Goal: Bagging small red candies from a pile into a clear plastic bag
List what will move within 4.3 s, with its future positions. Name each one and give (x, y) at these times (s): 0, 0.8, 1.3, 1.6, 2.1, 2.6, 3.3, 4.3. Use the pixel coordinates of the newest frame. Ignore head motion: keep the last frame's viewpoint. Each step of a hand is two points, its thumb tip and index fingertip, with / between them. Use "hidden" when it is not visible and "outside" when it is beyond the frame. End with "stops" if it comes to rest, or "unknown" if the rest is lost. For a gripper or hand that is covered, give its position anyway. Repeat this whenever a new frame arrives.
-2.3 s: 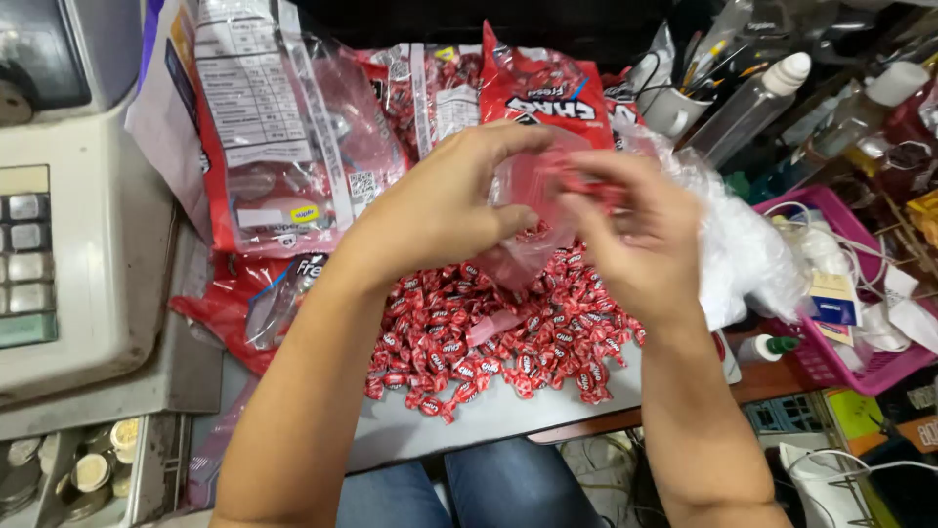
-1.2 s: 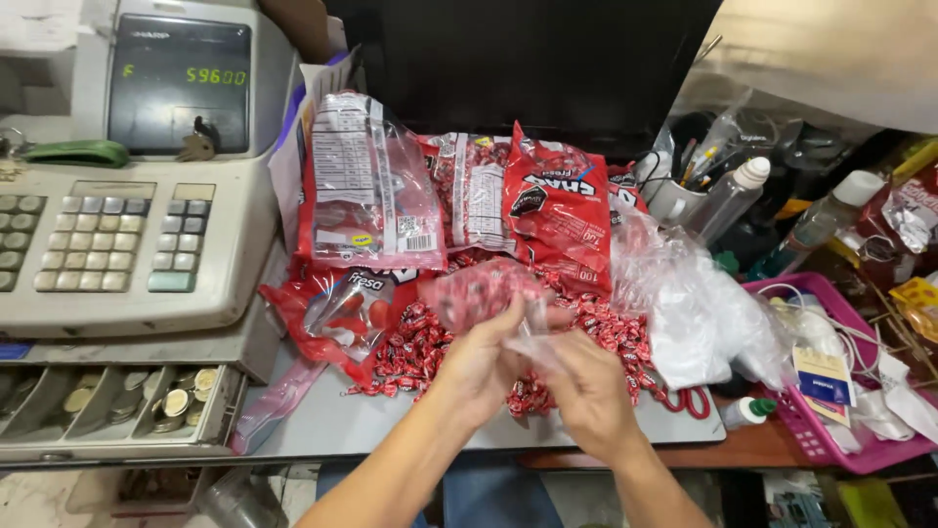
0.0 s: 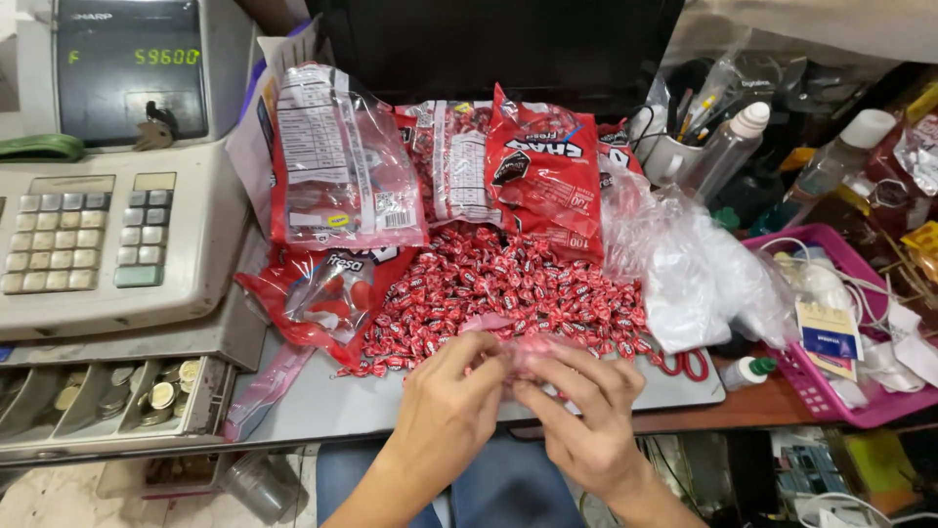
clear plastic bag of red candies: (528, 362) (513, 398) (530, 388) (517, 400) (503, 272) (436, 123) (427, 136) (427, 136)
small clear plastic bag: hidden hidden hidden hidden hidden (632, 220) (550, 286) (539, 291)
left hand: (502, 370)/(507, 368) (499, 366)/(511, 351) (507, 370)/(511, 369) (524, 388)/(521, 368) (484, 256)/(482, 255) (480, 180)/(460, 119) (554, 257)/(560, 206) (500, 276)/(491, 260)
right hand: (544, 396)/(516, 387) (517, 382)/(534, 370) (503, 380)/(511, 360) (529, 370)/(531, 374) (513, 298)/(523, 254) (660, 286)/(623, 251) (564, 273)/(577, 226) (594, 266)/(598, 267)

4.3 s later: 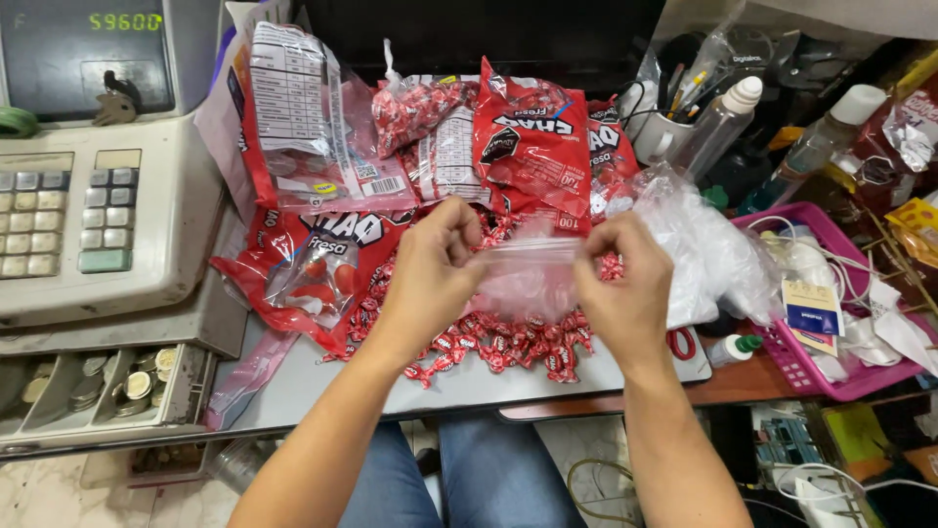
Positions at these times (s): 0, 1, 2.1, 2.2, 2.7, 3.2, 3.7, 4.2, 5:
small clear plastic bag: (528, 276) (489, 277) (520, 286) (522, 285) (523, 286) (523, 275) (516, 281) stops
left hand: (487, 260)/(478, 244) (463, 252)/(485, 240) (512, 297)/(520, 232) (510, 293)/(516, 228) (517, 299)/(518, 231) (509, 286)/(510, 216) (509, 305)/(509, 232) (511, 301)/(511, 231) (517, 303)/(518, 228)
right hand: (583, 249)/(587, 251) (575, 323)/(560, 311) (563, 308)/(559, 279) (567, 291)/(556, 282) (537, 267)/(555, 227) (607, 335)/(610, 323) (568, 258)/(581, 235) (591, 292)/(587, 285) (562, 311)/(560, 292)

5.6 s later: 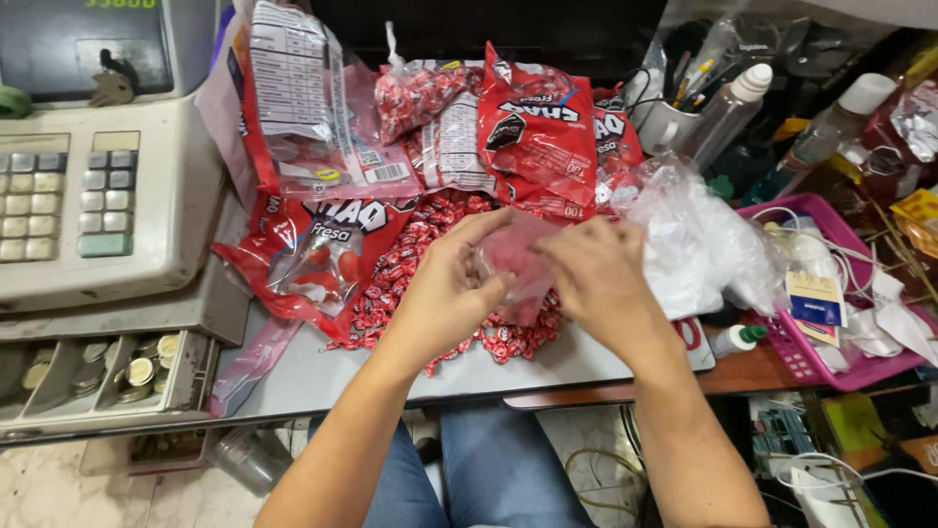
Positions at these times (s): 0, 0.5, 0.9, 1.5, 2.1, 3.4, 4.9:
small clear plastic bag: (516, 263) (516, 232) (500, 233) (492, 237) (488, 242) (474, 238) (472, 234)
left hand: (510, 282)/(513, 214) (502, 259)/(492, 179) (482, 257)/(468, 184) (472, 262)/(461, 191) (487, 269)/(473, 193) (458, 259)/(440, 188) (457, 257)/(440, 187)
right hand: (552, 261)/(539, 255) (531, 324)/(529, 294) (564, 255)/(582, 243) (562, 352)/(550, 341) (504, 232)/(505, 208) (518, 267)/(515, 241) (523, 250)/(517, 233)

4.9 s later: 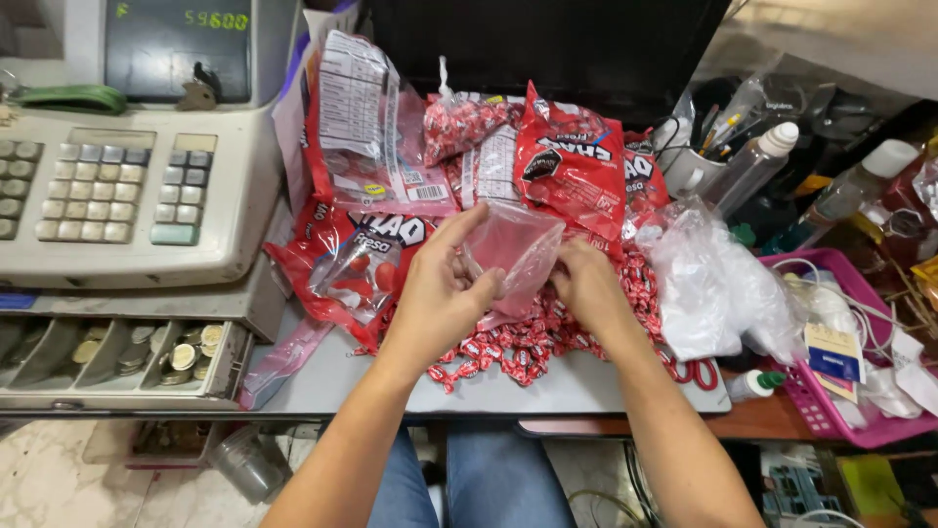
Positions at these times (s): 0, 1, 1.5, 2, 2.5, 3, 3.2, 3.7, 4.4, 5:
red wrapped candy: hidden hidden hidden (591, 206) (530, 224) hidden hidden hidden hidden hidden
right hand: (550, 275)/(545, 259) (553, 288)/(556, 253) (572, 256)/(568, 245) (600, 208)/(593, 186) (533, 227)/(525, 191) (572, 265)/(568, 256) (573, 227)/(585, 207) (556, 288)/(560, 265) (548, 240)/(572, 228) (575, 268)/(573, 259)

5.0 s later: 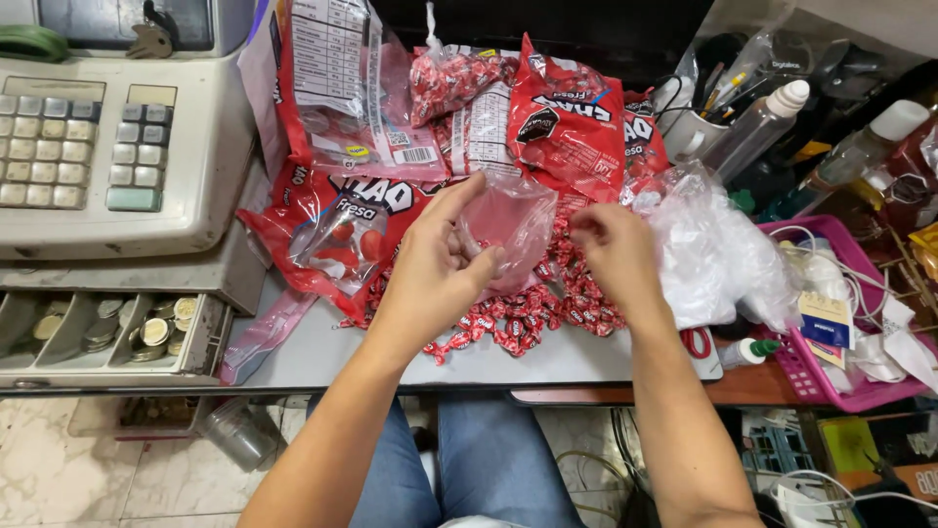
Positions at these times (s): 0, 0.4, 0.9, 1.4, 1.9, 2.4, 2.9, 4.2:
small clear plastic bag: (509, 229) (511, 233) (508, 232) (510, 235) (492, 218) (496, 222) (494, 230) (492, 232)
red wrapped candy: hidden hidden hidden hidden hidden (569, 187) (499, 194) hidden
left hand: (493, 252)/(481, 177) (497, 255)/(486, 180) (492, 253)/(480, 177) (495, 255)/(482, 180) (478, 240)/(462, 164) (487, 244)/(468, 167) stops
right hand: (571, 236)/(569, 226) (562, 180)/(574, 155) (554, 254)/(553, 242) (609, 192)/(620, 166) (513, 260)/(526, 225) (580, 196)/(572, 184) (518, 189)/(511, 183) (496, 200)/(487, 183)

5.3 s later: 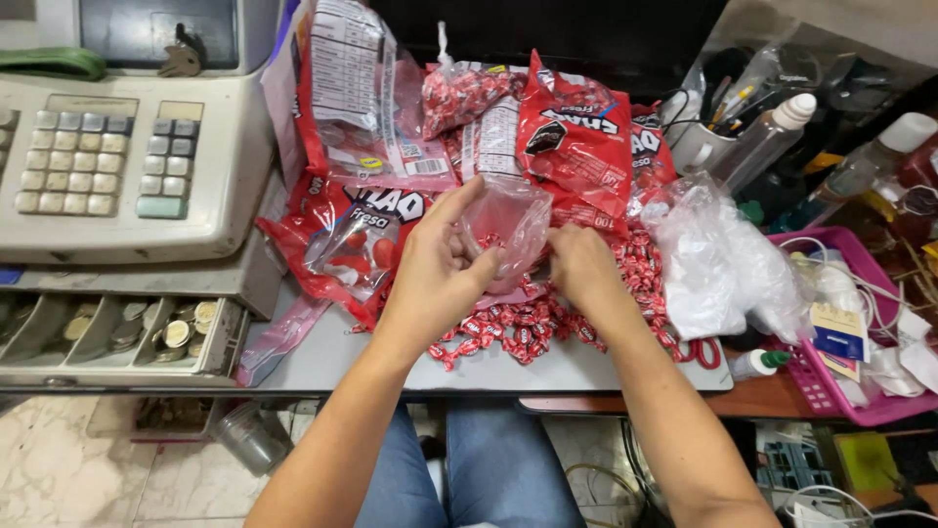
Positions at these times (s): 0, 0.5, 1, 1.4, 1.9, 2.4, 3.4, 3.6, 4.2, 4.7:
small clear plastic bag: (506, 235) (516, 239) (507, 232) (506, 239) (504, 234) (504, 237) (500, 234) (506, 237) (508, 241) (492, 249)
left hand: (495, 254)/(482, 181) (510, 255)/(496, 184) (496, 256)/(481, 183) (501, 258)/(486, 187) (492, 257)/(479, 185) (492, 257)/(476, 185) (490, 258)/(475, 185) (495, 258)/(480, 184) (494, 259)/(479, 186) (486, 233)/(478, 190)
right hand: (554, 256)/(549, 250) (529, 192)/(546, 163) (537, 260)/(541, 249) (519, 214)/(539, 189) (554, 291)/(548, 264) (560, 280)/(560, 267) (548, 253)/(551, 249) (547, 248)/(550, 244) (535, 199)/(571, 193) (518, 240)/(500, 227)

